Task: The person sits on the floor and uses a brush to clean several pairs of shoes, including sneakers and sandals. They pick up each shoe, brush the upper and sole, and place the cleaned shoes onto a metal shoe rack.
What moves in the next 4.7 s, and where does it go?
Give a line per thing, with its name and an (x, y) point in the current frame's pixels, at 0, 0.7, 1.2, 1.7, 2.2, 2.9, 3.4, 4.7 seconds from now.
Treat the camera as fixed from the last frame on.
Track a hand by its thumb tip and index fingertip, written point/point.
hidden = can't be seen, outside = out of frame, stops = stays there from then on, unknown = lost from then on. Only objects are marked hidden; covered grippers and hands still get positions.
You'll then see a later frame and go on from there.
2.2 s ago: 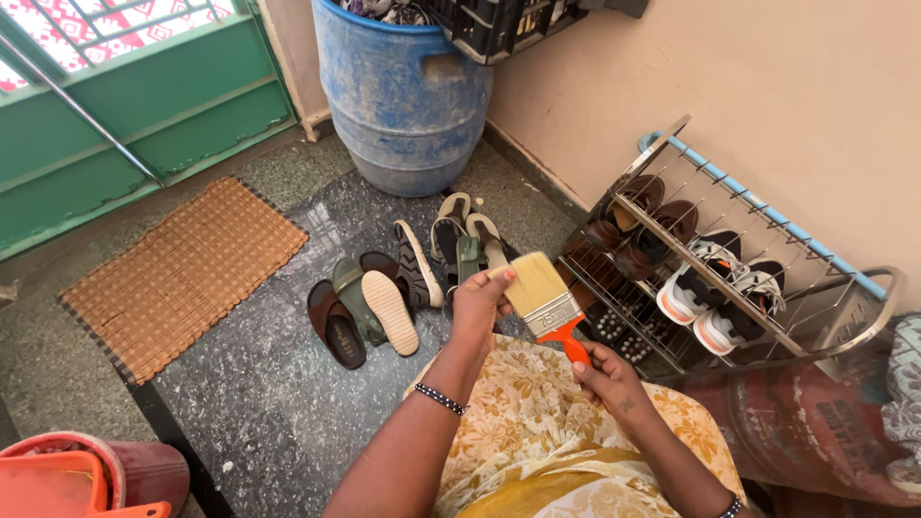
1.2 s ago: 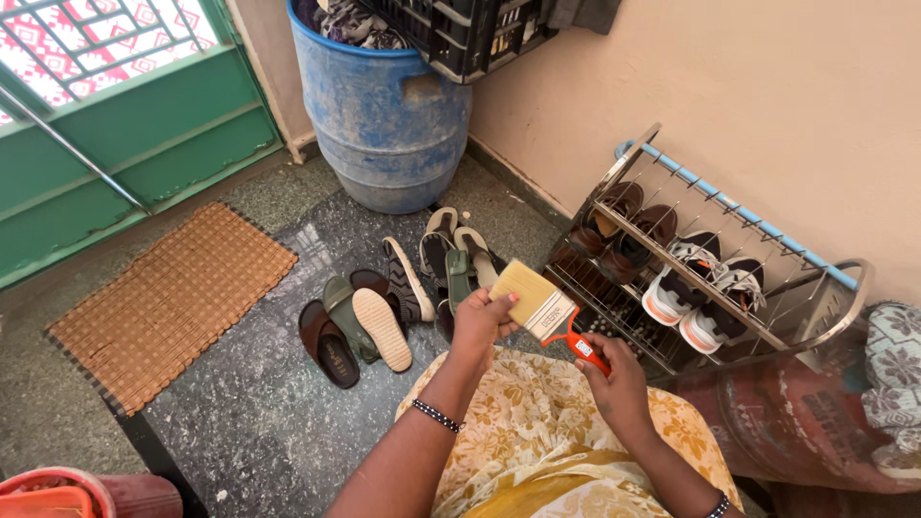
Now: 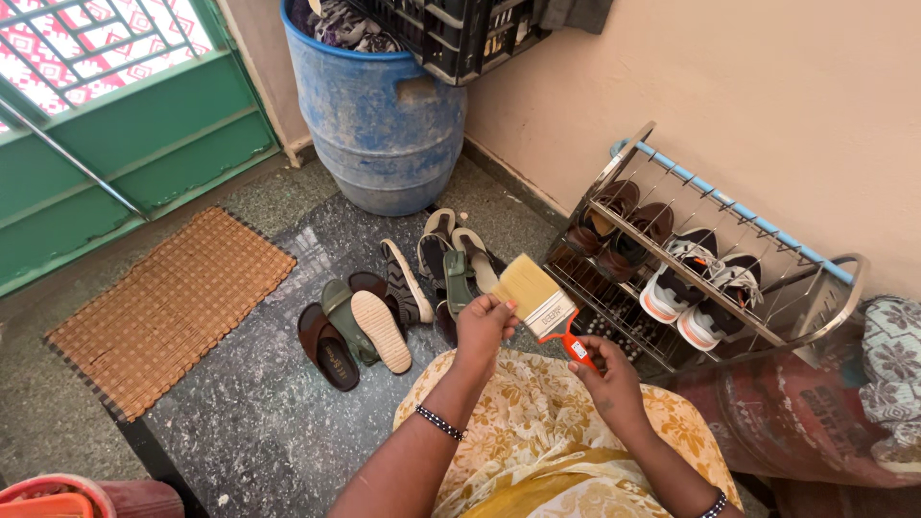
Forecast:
paintbrush with orange handle: (548, 314) (570, 308) (583, 299) (581, 309) (589, 320) (578, 339) (576, 341) (564, 315)
black and grey knit sneaker: (404, 283) (404, 283) (404, 283) (404, 283) (404, 283) (404, 283) (406, 274) (438, 239)
black and grey knit sneaker: (432, 263) (432, 263) (432, 263) (432, 263) (432, 263) (432, 263) (432, 263) (483, 243)
green strap sandal: (456, 281) (456, 281) (456, 281) (456, 281) (456, 281) (503, 287) (505, 332) (505, 332)
left hand: (513, 301)/(512, 306) (508, 294)/(503, 294) (253, 230)/(203, 209) (391, 179)/(364, 161) (463, 274)/(457, 277) (503, 298)/(493, 300) (461, 277)/(422, 264) (471, 260)/(469, 256)
right hand: (571, 364)/(579, 342) (582, 362)/(596, 341) (585, 349)/(599, 337) (583, 352)/(595, 343) (589, 349)/(599, 345) (585, 367)/(591, 363) (585, 369)/(590, 365) (574, 344)/(579, 341)

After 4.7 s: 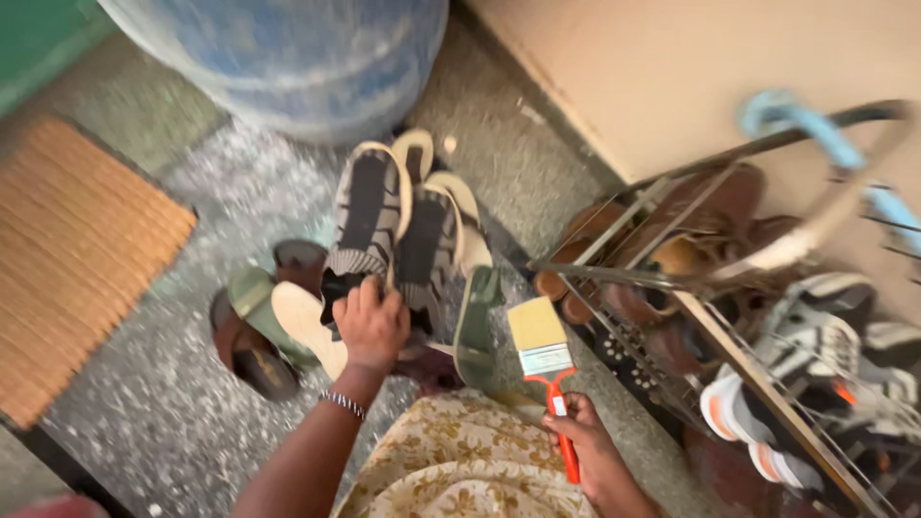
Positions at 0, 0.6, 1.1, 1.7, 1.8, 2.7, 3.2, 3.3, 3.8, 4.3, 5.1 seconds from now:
paintbrush with orange handle: (545, 361) (534, 351) (522, 340) (499, 305) (501, 310) (522, 349) (524, 372) (521, 368) (521, 368) (489, 323) (514, 351)
black and grey knit sneaker: (366, 230) (682, 280) outside outside outside (900, 252) (913, 285) stops
black and grey knit sneaker: (427, 259) outside outside outside outside outside outside outside outside outside outside
left hand: (401, 302)/(395, 297) outside outside outside outside (884, 343)/(902, 338) outside outside outside (794, 462)/(819, 420) outside
right hand: (549, 417)/(559, 406) (493, 391)/(513, 357) (524, 422)/(535, 364) (508, 405)/(528, 379) (507, 410)/(530, 387) (540, 411)/(546, 367) (527, 414)/(524, 381) (526, 416)/(525, 384) (516, 427)/(525, 395) (507, 396)/(521, 372) (513, 409)/(522, 380)

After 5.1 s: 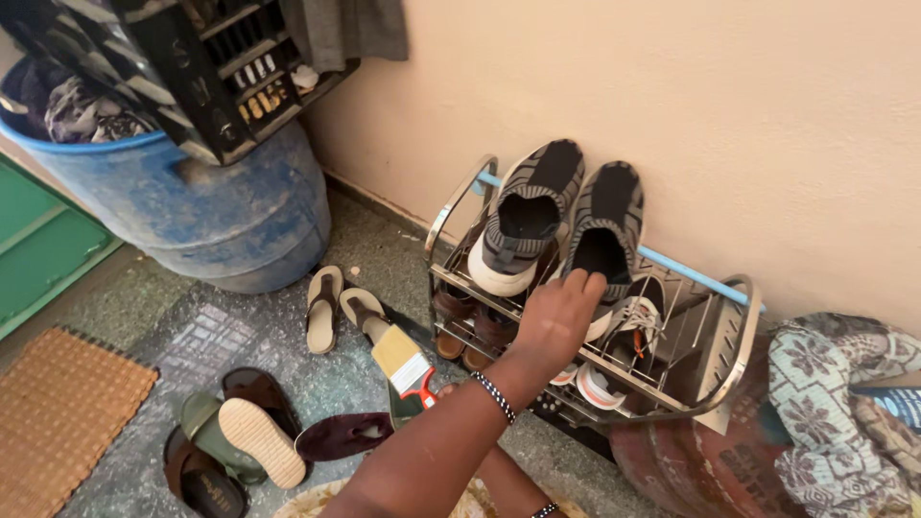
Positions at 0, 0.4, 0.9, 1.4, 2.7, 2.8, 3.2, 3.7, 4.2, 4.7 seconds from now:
paintbrush with orange handle: (410, 373) (412, 372) (395, 355) (388, 345) (469, 388) (475, 391) (491, 386) stops
black and grey knit sneaker: (602, 242) (590, 240) (568, 264) stops
maroon slip-on shoe with cream sole: (262, 442) (262, 442) (262, 442) (262, 442) (262, 442) (262, 442) (262, 442) (262, 442) (277, 411) (285, 395)
left hand: (583, 303)/(593, 293) (575, 298)/(575, 281) (505, 233)/(472, 214) (479, 230)/(470, 208) (409, 410)/(408, 414) (399, 404)/(398, 408) (329, 379)/(316, 382) (244, 429)/(238, 433) (305, 403)/(254, 423) (307, 417)/(261, 392)
right hand: (418, 416)/(426, 398) (414, 410)/(422, 392) (418, 408)/(428, 392) (419, 419)/(437, 405) (481, 428)/(493, 415) (488, 429)/(499, 416) (503, 422)/(512, 409) stops

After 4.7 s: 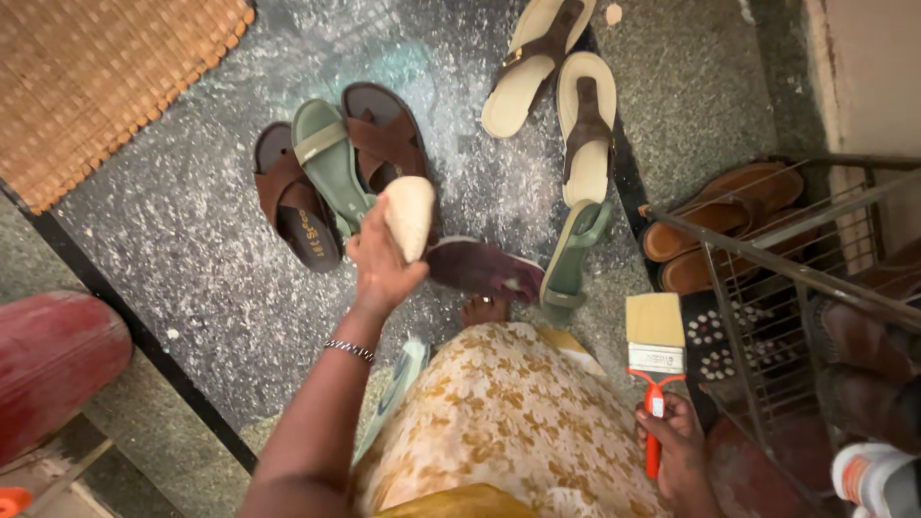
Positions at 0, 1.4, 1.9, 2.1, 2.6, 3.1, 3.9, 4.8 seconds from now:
paintbrush with orange handle: (656, 360) (644, 365) (653, 363) (643, 365) (635, 363) (653, 405) outside outside
maroon slip-on shoe with cream sole: (407, 219) (461, 187) (467, 187) (466, 195) (458, 207) (532, 278) outside outside
maroon slip-on shoe with cream sole: (484, 270) (484, 270) (499, 275) (492, 274) (478, 275) (534, 351) outside outside
left hand: (422, 264)/(377, 196) (460, 253)/(455, 237) (505, 282)/(473, 244) (487, 268)/(474, 244) (467, 254)/(458, 247) (501, 357)/(496, 341) outside outside
right hand: (644, 416)/(656, 400) (637, 423)/(650, 406) (642, 424)/(655, 405) (633, 427)/(646, 407) (627, 428)/(638, 409) (622, 446)/(629, 437) outside outside

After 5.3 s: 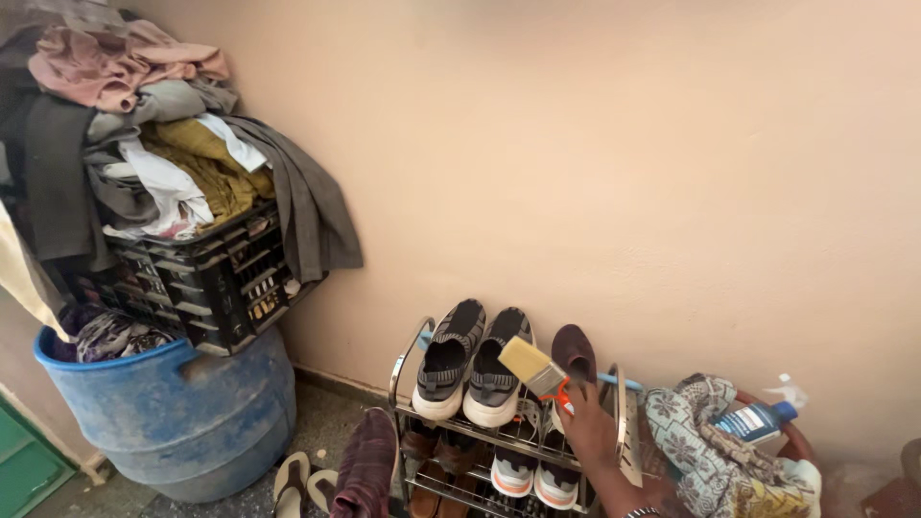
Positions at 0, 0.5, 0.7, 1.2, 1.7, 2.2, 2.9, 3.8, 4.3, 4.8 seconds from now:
paintbrush with orange handle: (545, 380) (542, 415) (492, 454) (398, 517) (438, 503) outside outside outside outside outside
maroon slip-on shoe with cream sole: (366, 468) (372, 494) (385, 514) outside outside outside outside outside outside outside
maroon slip-on shoe with cream sole: (574, 363) (569, 381) stops
left hand: (370, 512)/(375, 483) outside outside outside outside outside outside outside outside outside
right hand: (559, 405)/(571, 386) (529, 458)/(534, 448) (495, 508)/(497, 483) outside outside outside outside outside outside outside

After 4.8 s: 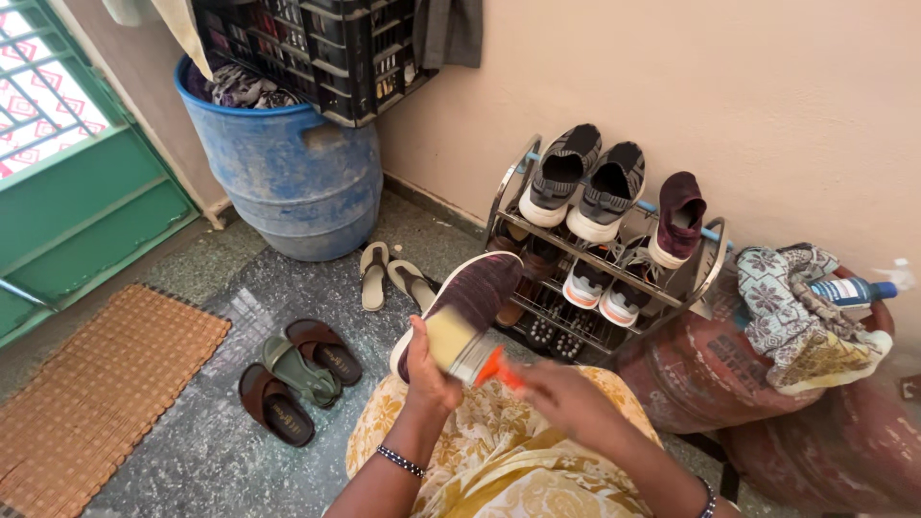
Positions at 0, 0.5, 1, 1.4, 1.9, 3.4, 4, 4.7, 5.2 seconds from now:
paintbrush with orange handle: (473, 358) (466, 345) (469, 346) (474, 339) (500, 331) (478, 342) (471, 345) (532, 303) (499, 333)
maroon slip-on shoe with cream sole: (463, 305) (462, 302) (460, 303) (457, 299) (460, 298) (452, 306) (448, 309) (454, 307) (443, 302)
left hand: (411, 316)/(458, 314) (406, 318)/(451, 304) (399, 322)/(446, 320) (395, 319)/(435, 329) (397, 312)/(459, 301) (402, 312)/(443, 302) (404, 314)/(440, 303) (414, 310)/(438, 313) (406, 311)/(434, 299)
right hand: (514, 389)/(495, 362) (511, 388)/(498, 352) (514, 386)/(498, 348) (516, 384)/(505, 348) (547, 354)/(535, 337) (537, 388)/(526, 345) (531, 394)/(519, 355) (571, 357)/(557, 326) (559, 388)/(547, 347)

